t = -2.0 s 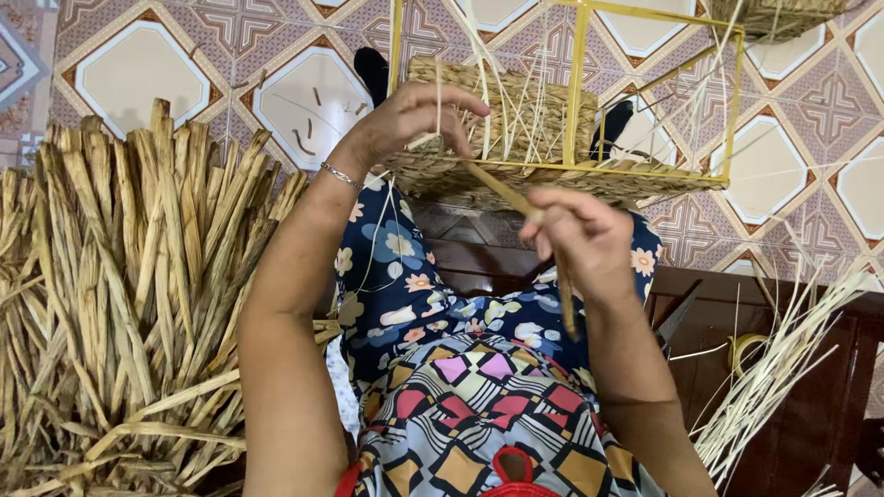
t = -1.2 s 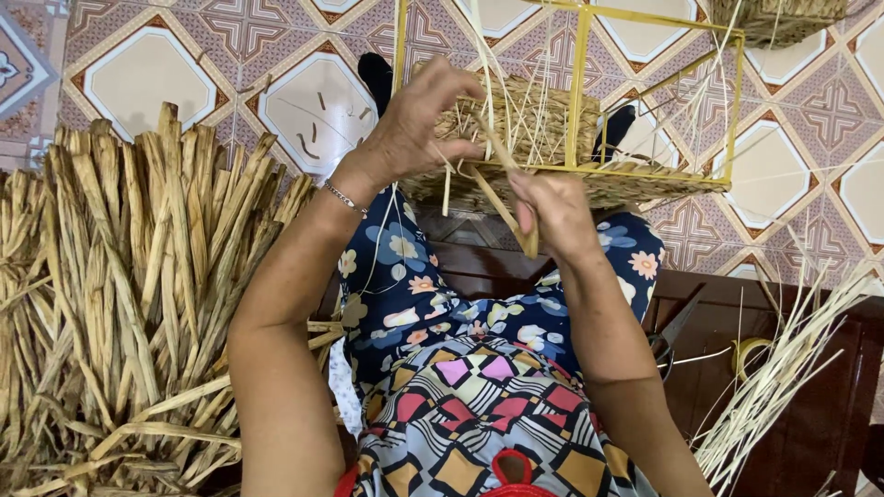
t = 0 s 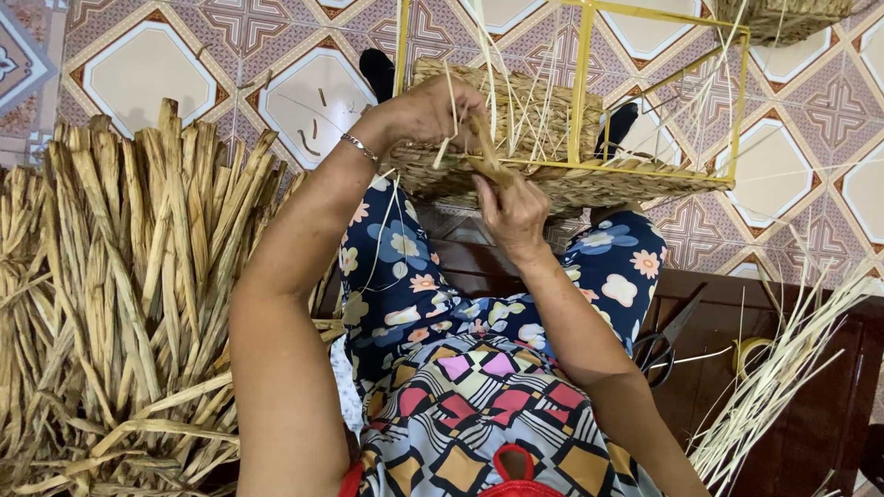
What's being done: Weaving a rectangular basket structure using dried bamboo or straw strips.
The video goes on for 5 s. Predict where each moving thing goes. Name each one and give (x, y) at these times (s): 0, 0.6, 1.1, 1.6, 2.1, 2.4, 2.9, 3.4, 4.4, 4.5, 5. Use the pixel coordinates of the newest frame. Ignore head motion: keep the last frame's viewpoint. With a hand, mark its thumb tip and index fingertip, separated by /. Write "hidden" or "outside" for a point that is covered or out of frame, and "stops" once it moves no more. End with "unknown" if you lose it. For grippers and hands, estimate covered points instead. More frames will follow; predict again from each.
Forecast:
flat dried straw strip: (489, 156) (516, 145) (493, 217) (476, 201) (560, 199) (637, 157) (512, 204) (479, 105) (500, 105) (491, 112) (490, 159)
left hand: (468, 132)/(477, 131) (475, 141)/(485, 133) (424, 154)/(461, 116) (462, 166)/(467, 138) (469, 169)/(466, 158) (426, 172)/(472, 135) (467, 147)/(455, 99) (469, 124)/(467, 120) (485, 162)/(489, 135) (494, 162)/(489, 137) (481, 148)/(488, 129)
right hand: (477, 176)/(490, 163) (479, 191)/(484, 192) (515, 249)/(514, 249) (474, 197)/(471, 204) (563, 183)/(556, 182) (611, 175)/(621, 147) (510, 184)/(507, 212) (519, 179)/(509, 174) (498, 197)/(493, 174) (497, 195)/(500, 177) (492, 195)/(502, 198)

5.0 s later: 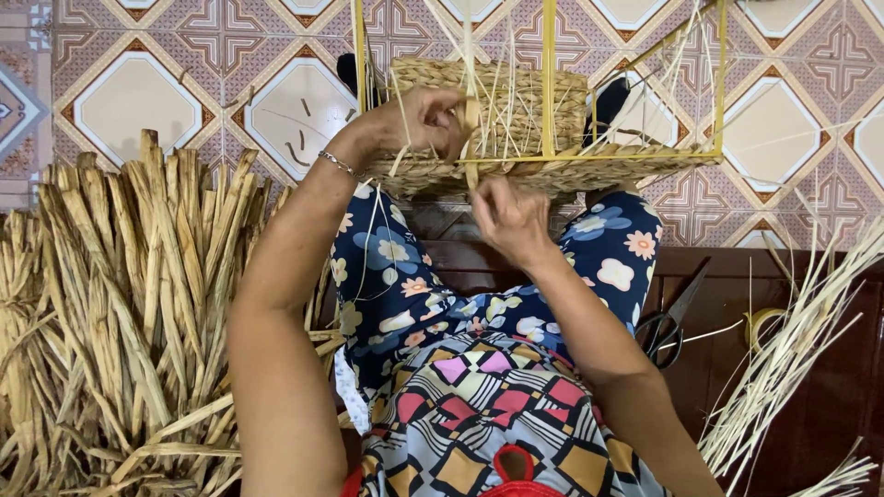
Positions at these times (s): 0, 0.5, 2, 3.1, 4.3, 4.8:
flat dried straw strip: (471, 152) (489, 202) (488, 198) (480, 182) (447, 110) (445, 110)
left hand: (461, 141)/(467, 122) (464, 160)/(470, 147) (455, 135)/(450, 140) (452, 170)/(480, 96) (447, 130)/(460, 108) (469, 153)/(464, 121)
right hand: (478, 187)/(488, 190) (508, 235)/(511, 228) (495, 206)/(503, 216) (487, 205)/(491, 233) (481, 183)/(469, 152) (459, 167)/(476, 166)

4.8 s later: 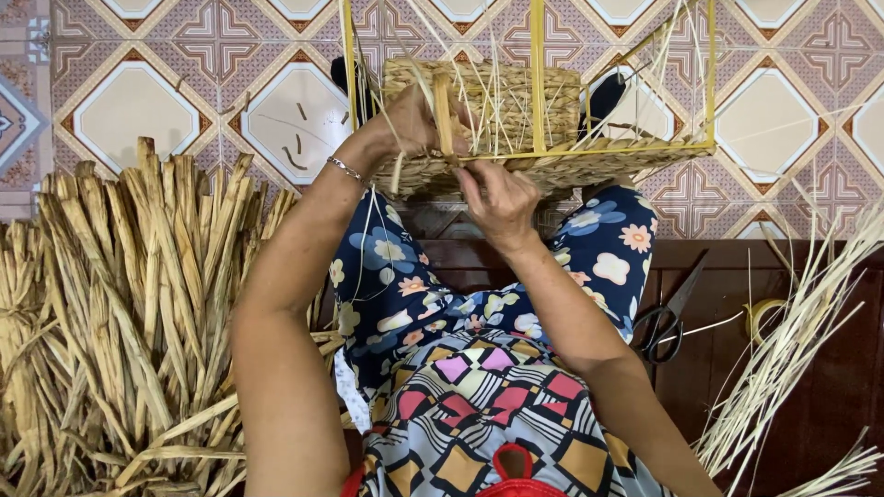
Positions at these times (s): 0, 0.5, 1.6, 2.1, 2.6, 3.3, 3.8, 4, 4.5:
flat dried straw strip: (443, 113) (478, 185) (492, 237) (486, 253) (564, 181) (483, 181) (450, 127) stops
left hand: (469, 155)/(463, 123) (466, 148)/(464, 143) (463, 161)/(463, 149) (462, 162)/(461, 150) (457, 164)/(460, 155) (472, 155)/(462, 118) (469, 124)/(458, 128) (478, 143)/(484, 131) (479, 149)/(486, 136)
right hand: (459, 169)/(476, 167) (493, 228)/(504, 216) (475, 190)/(481, 201) (470, 232)/(478, 235) (566, 185)/(562, 163) (482, 153)/(484, 187) (492, 190)/(488, 170) (493, 193)/(491, 167) (494, 191)/(487, 163)

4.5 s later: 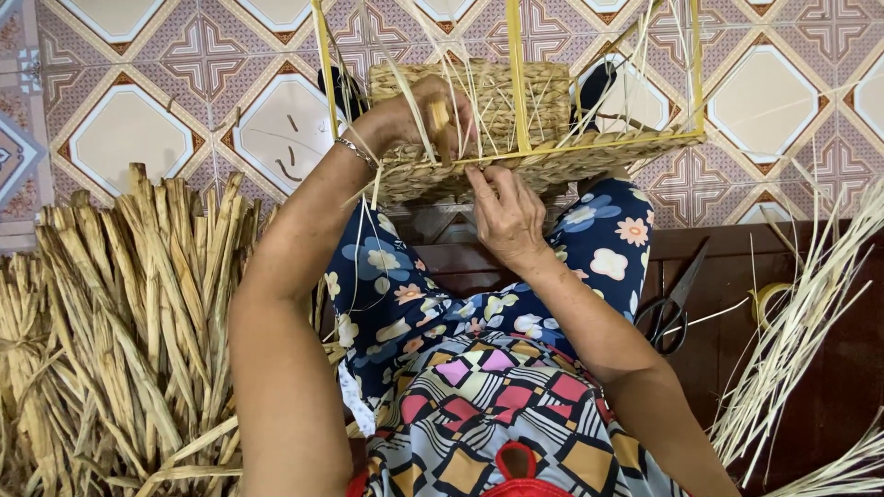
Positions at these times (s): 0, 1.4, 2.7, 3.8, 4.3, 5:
flat dried straw strip: (439, 124) (478, 173) (487, 198) (463, 143) (452, 133) (456, 133)
right hand: (481, 189)/(471, 162) (502, 204)/(513, 200) (498, 215)/(511, 224) (494, 136)/(486, 157) (481, 187)/(476, 163) (476, 176)/(485, 165)

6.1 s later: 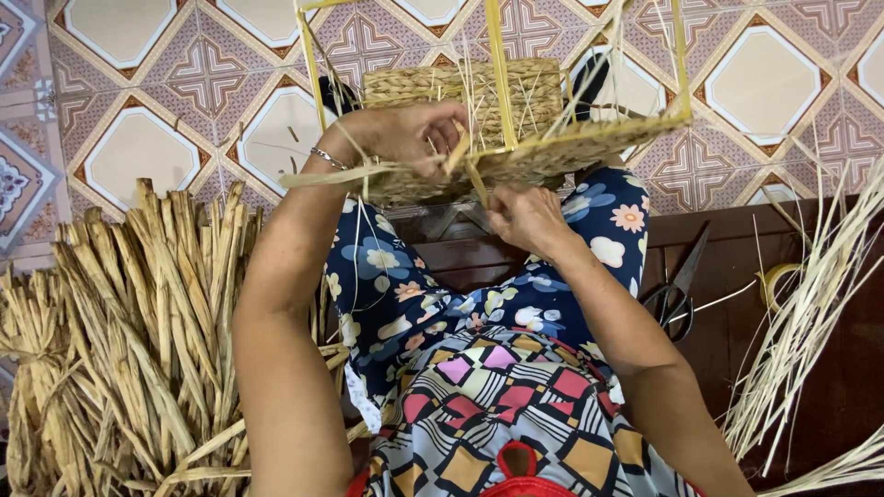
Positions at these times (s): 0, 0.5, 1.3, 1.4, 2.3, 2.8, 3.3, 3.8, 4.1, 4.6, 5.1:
flat dried straw strip: (472, 173) (440, 189) (511, 211) (517, 209) (495, 174) (460, 144) (450, 141) (453, 139) (457, 146) (473, 173) (459, 194)
left hand: (442, 186)/(473, 142) (458, 155)/(455, 144) (446, 171)/(443, 154) (450, 165)/(447, 156) (446, 117)/(450, 120) (453, 136)/(461, 135) (457, 142)/(455, 135) (460, 146)/(462, 140) (462, 156)/(464, 149) (434, 159)/(461, 136) (450, 183)/(463, 158)
right hand: (490, 215)/(501, 206) (459, 172)/(454, 181) (526, 229)/(520, 229) (538, 221)/(536, 229) (505, 168)/(505, 173) (494, 147)/(485, 155) (486, 188)/(472, 163) (473, 176)/(483, 164) (475, 175)/(479, 179) (507, 217)/(502, 195) (465, 185)/(471, 188)

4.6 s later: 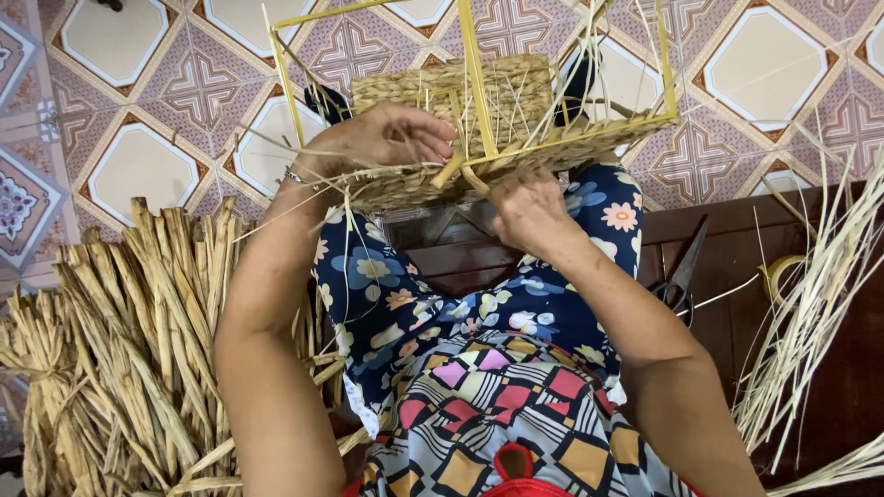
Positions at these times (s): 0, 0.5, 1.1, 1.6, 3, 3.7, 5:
flat dried straw strip: (466, 173) (452, 195) (453, 198) (481, 196) (502, 95) (483, 99) (445, 131)
left hand: (425, 161)/(452, 136) (441, 184)/(454, 159) (455, 183)/(467, 145) (443, 179)/(446, 155) (457, 158)/(460, 150) (447, 139)/(447, 142) (450, 118)/(457, 106)
right hand: (503, 216)/(496, 193) (459, 185)/(466, 188) (453, 201)/(458, 207) (504, 218)/(505, 221) (476, 145)/(477, 128) (466, 164)/(475, 141) (479, 150)/(477, 141)

